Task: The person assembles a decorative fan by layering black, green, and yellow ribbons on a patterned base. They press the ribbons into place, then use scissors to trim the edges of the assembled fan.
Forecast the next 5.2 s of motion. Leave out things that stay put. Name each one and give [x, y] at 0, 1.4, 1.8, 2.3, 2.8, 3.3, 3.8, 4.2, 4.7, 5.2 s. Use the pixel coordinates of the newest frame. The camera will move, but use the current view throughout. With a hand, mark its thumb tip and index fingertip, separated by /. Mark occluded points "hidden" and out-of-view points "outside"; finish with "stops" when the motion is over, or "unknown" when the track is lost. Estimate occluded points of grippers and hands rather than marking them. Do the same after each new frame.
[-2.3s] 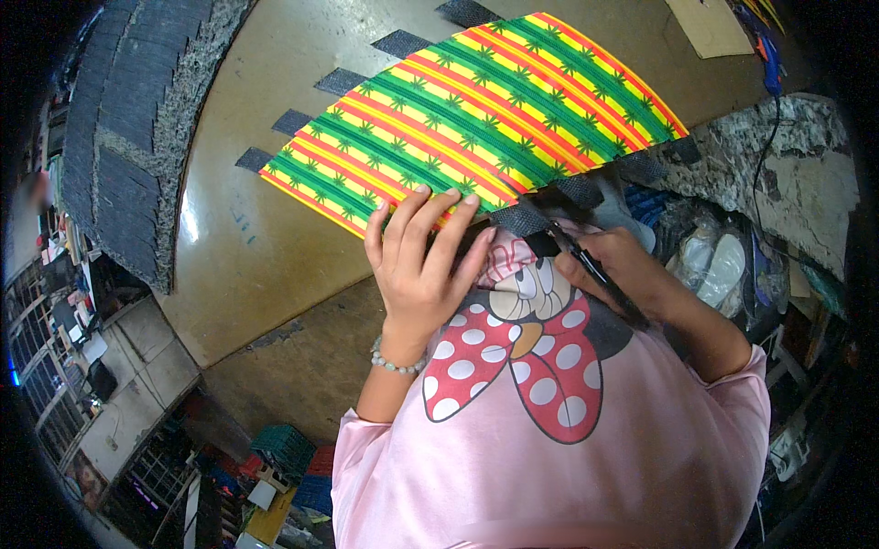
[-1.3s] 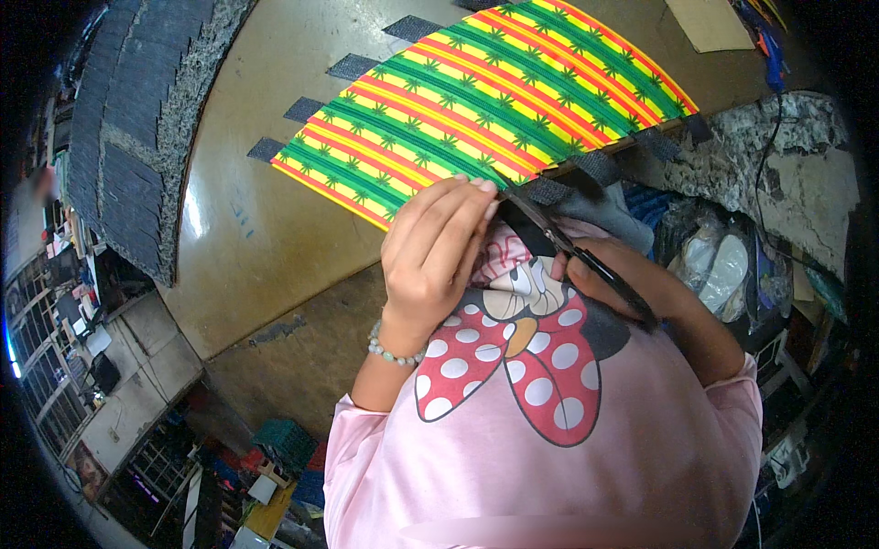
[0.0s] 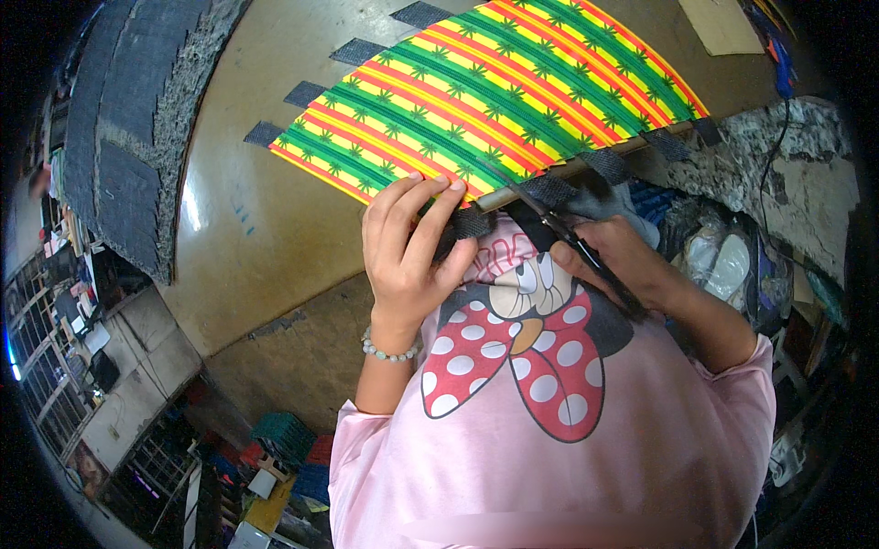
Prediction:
black scissors: [571, 240] [565, 251] [547, 248] [543, 245] [541, 242] [542, 242] [541, 242] [562, 240] [616, 282] [575, 255]
left hand: [462, 232]/[457, 189] [454, 232]/[459, 201] [463, 227]/[462, 203] [461, 225]/[461, 200] [456, 227]/[458, 201] [448, 229]/[454, 204] [451, 230]/[452, 204] [441, 239]/[431, 198] [460, 237]/[463, 213] [466, 226]/[459, 217]
right hand: [543, 252]/[557, 250] [555, 284]/[556, 261] [516, 267]/[539, 256] [516, 270]/[546, 254] [515, 262]/[553, 264] [513, 258]/[533, 254] [513, 258]/[557, 264] [552, 259]/[556, 267] [617, 313]/[623, 292] [572, 282]/[577, 277]

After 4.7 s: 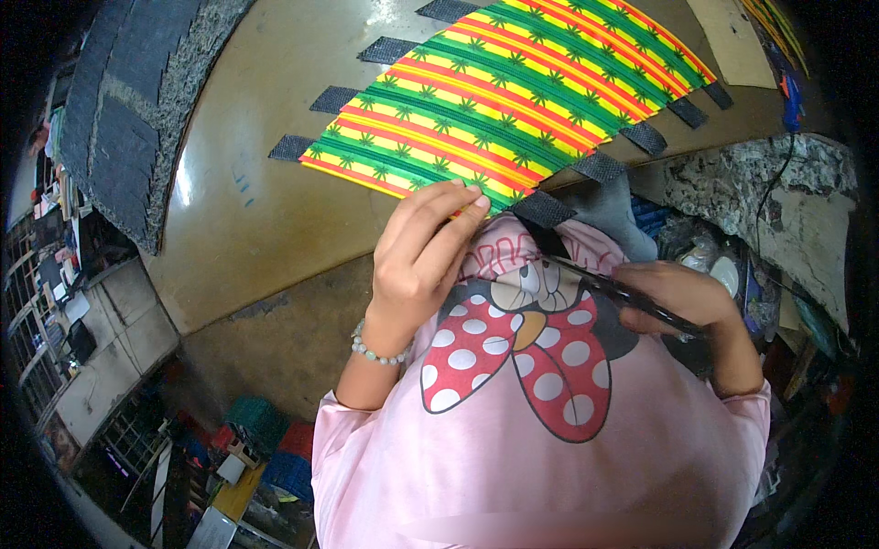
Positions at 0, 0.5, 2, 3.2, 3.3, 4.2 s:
green, yellow and red striped ribbon panel with black tabs: [505, 103] [508, 99] [524, 79] [422, 54] [425, 60] [420, 86]
black scissors: [615, 288] [581, 257] [643, 268] [610, 253] [590, 260] [514, 227]
left hand: [471, 229]/[478, 204] [477, 219]/[474, 208] [494, 228]/[501, 192] [371, 161]/[383, 153] [389, 171]/[408, 177] [396, 194]/[412, 194]
right hand: [616, 318]/[621, 299] [580, 283]/[580, 280] [632, 296]/[616, 279] [610, 282]/[588, 252] [582, 287]/[571, 260] [491, 253]/[505, 240]

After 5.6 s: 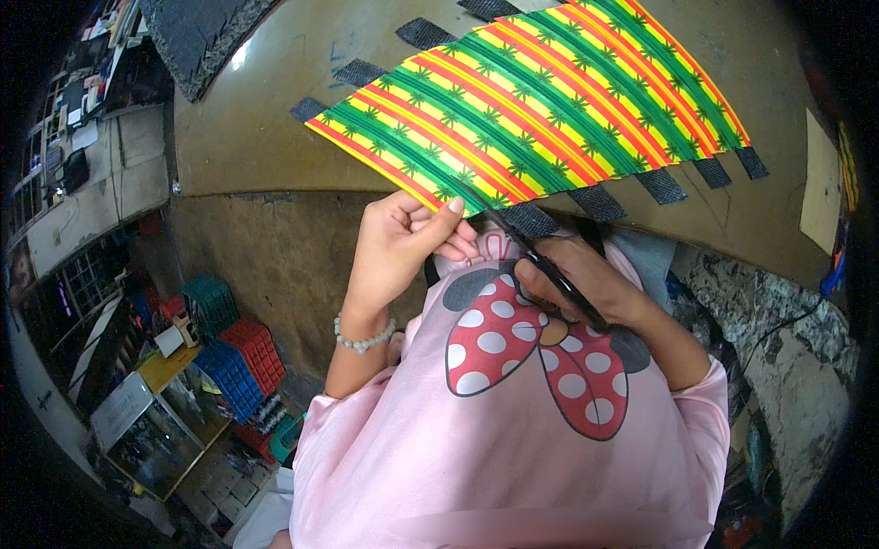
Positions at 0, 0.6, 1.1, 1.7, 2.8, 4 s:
green, yellow and red striped ribbon panel with black tabs: [533, 106] [519, 123] [515, 123] [517, 120] [528, 122] [525, 117]
black scissors: [537, 258] [564, 294] [573, 274] [556, 262] stops
left hand: [454, 201]/[462, 212] [439, 200]/[450, 202] [481, 205]/[492, 223] [487, 202]/[493, 213] [477, 199]/[490, 209] [485, 198]/[494, 209]
right hand: [508, 275]/[527, 274] [552, 335]/[566, 287] [560, 306]/[575, 285] [529, 282]/[545, 262] [530, 287]/[539, 271] [519, 286]/[545, 262]

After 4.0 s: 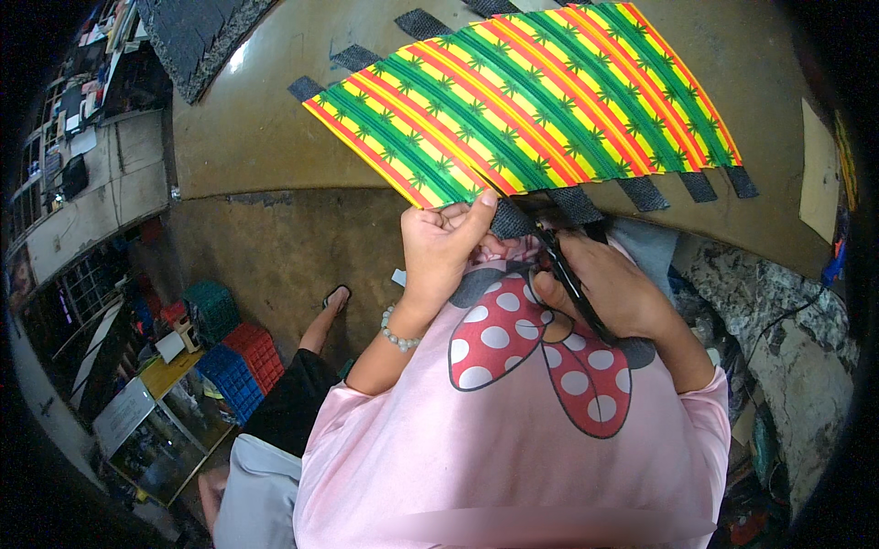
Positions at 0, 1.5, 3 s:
black scissors: [555, 257] [599, 265] [582, 253]
left hand: [485, 191]/[495, 202] [492, 185]/[493, 176] unknown
right hand: [523, 284]/[550, 258] [592, 300]/[592, 294] [549, 273]/[572, 252]

